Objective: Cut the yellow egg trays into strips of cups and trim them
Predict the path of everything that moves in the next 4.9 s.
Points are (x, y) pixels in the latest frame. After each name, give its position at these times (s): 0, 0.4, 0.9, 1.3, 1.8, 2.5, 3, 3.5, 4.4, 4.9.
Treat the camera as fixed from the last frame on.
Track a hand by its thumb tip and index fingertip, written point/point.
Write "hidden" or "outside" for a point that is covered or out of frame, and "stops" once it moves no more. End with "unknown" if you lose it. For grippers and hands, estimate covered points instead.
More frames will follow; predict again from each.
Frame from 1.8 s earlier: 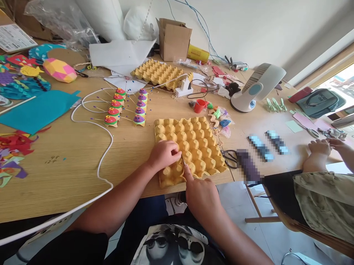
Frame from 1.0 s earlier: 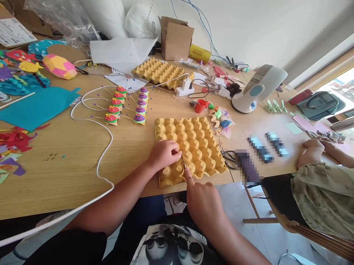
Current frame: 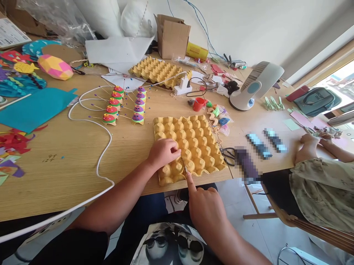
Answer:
small craft knife: (186, 169) (187, 170) (186, 165) (184, 162) (184, 163) (184, 165) (183, 161) (185, 166) stops
right hand: (198, 198)/(188, 173) (198, 195)/(191, 173) (194, 186)/(189, 167) (194, 188)/(187, 167) stops

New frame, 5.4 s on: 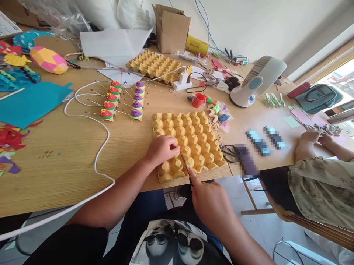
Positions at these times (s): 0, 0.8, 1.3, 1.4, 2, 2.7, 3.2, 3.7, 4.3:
small craft knife: (186, 166) (187, 164) (184, 148) (183, 148) (181, 146) (179, 146) (180, 145) (181, 147) (181, 151)
left hand: (178, 146)/(172, 150) (179, 146)/(172, 150) (173, 137)/(173, 135) (174, 138)/(173, 136) (175, 141)/(173, 137) stops
right hand: (197, 189)/(190, 168) (196, 183)/(190, 164) (189, 165)/(186, 149) (187, 164)/(185, 149) (185, 163)/(184, 148) (187, 166)/(183, 149) (187, 167)/(183, 148) (187, 167)/(185, 149) (190, 175)/(185, 155)

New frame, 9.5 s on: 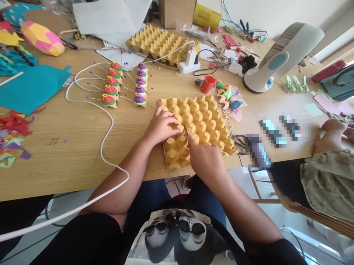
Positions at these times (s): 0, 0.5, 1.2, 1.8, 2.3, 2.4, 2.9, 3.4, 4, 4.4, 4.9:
small craft knife: (188, 132) (188, 136) stops
right hand: (196, 154)/(191, 135) (195, 156)/(190, 137) (196, 158)/(191, 139) (196, 159)/(192, 139) (196, 160)/(192, 141) (197, 161)/(192, 141) (200, 166)/(193, 145) (196, 157)/(194, 139) (198, 159)/(192, 138) (198, 159)/(193, 139) (198, 161)/(193, 141)

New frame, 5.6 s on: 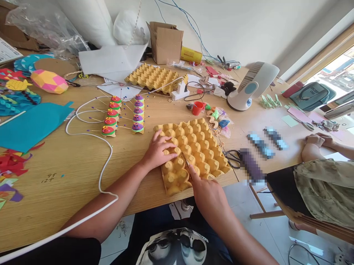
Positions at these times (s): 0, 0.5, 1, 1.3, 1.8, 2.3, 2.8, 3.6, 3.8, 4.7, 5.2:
small craft knife: (186, 161) (186, 158) (186, 159) (185, 158) (184, 154) (185, 158) (184, 156) (189, 158) (186, 153) (181, 143) (182, 148)
right hand: (201, 187)/(191, 166) (193, 176)/(190, 160) (193, 175)/(189, 159) (191, 174)/(188, 158) (194, 177)/(188, 159) (195, 179)/(188, 159) (193, 177)/(188, 159) (193, 173)/(190, 157) (190, 166)/(188, 151) (189, 165)/(184, 146) (189, 166)/(184, 147)

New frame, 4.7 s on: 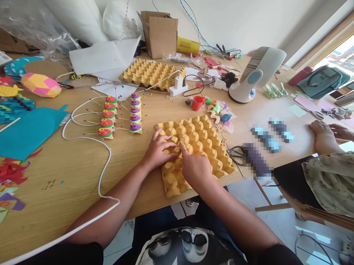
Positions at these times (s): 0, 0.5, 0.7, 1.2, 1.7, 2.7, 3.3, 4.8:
small craft knife: (181, 142) (182, 147) (181, 142) (182, 146) (183, 148) (184, 152) (183, 147) (183, 147)
right hand: (190, 165)/(185, 145) (191, 166)/(185, 146) (190, 164)/(185, 145) (191, 166)/(185, 147) (191, 169)/(186, 149) (196, 175)/(187, 155) (192, 166)/(187, 148) (192, 167)/(186, 147)

